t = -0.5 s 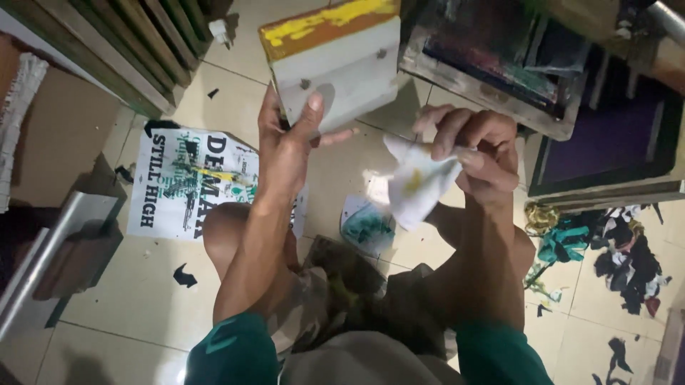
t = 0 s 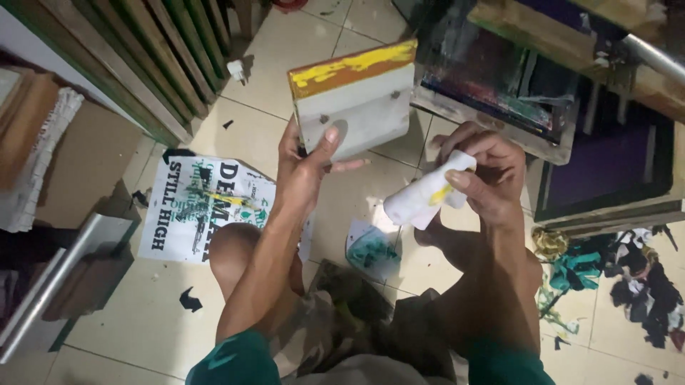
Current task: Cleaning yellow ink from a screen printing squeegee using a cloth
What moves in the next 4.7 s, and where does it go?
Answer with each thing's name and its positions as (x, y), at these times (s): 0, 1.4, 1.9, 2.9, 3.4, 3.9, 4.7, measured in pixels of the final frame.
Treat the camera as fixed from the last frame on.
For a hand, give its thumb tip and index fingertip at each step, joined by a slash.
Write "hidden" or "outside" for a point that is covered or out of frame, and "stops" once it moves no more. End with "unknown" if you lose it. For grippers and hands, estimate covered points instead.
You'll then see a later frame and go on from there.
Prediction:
metal squeegee with yellow-inked blade: (353, 102) (305, 108) (321, 145) (326, 173) (326, 175) (322, 176) (314, 173)
white cloth with yellow stain: (428, 192) (447, 175) (422, 178) (394, 143) (389, 136) (380, 155) (374, 153)
left hand: (335, 127)/(327, 107) (265, 113)/(262, 120) (285, 106)/(295, 99) (333, 153)/(320, 130) (330, 153)/(321, 133) (328, 152)/(318, 130) (319, 152)/(306, 132)
right hand: (452, 173)/(462, 164) (468, 139)/(466, 130) (419, 155)/(425, 142) (396, 144)/(379, 136) (384, 137)/(373, 129) (384, 162)/(370, 150) (371, 157)/(357, 142)

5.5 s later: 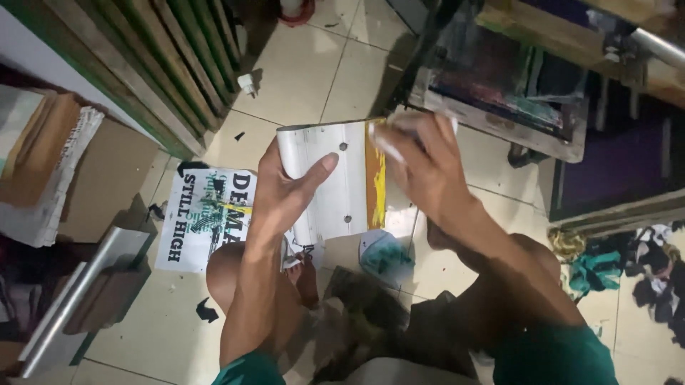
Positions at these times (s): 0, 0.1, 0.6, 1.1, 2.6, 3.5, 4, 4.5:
white cloth with yellow stain: (390, 144) (387, 168) (390, 139) (386, 167) (388, 151) (391, 173) (389, 143) (390, 168)
right hand: (379, 141)/(373, 134) (377, 169)/(370, 162) (379, 130)/(374, 125) (376, 163)/(370, 157) (375, 149)/(368, 144) (379, 170)/(374, 165) (377, 135)/(373, 131) (378, 166)/(376, 153)

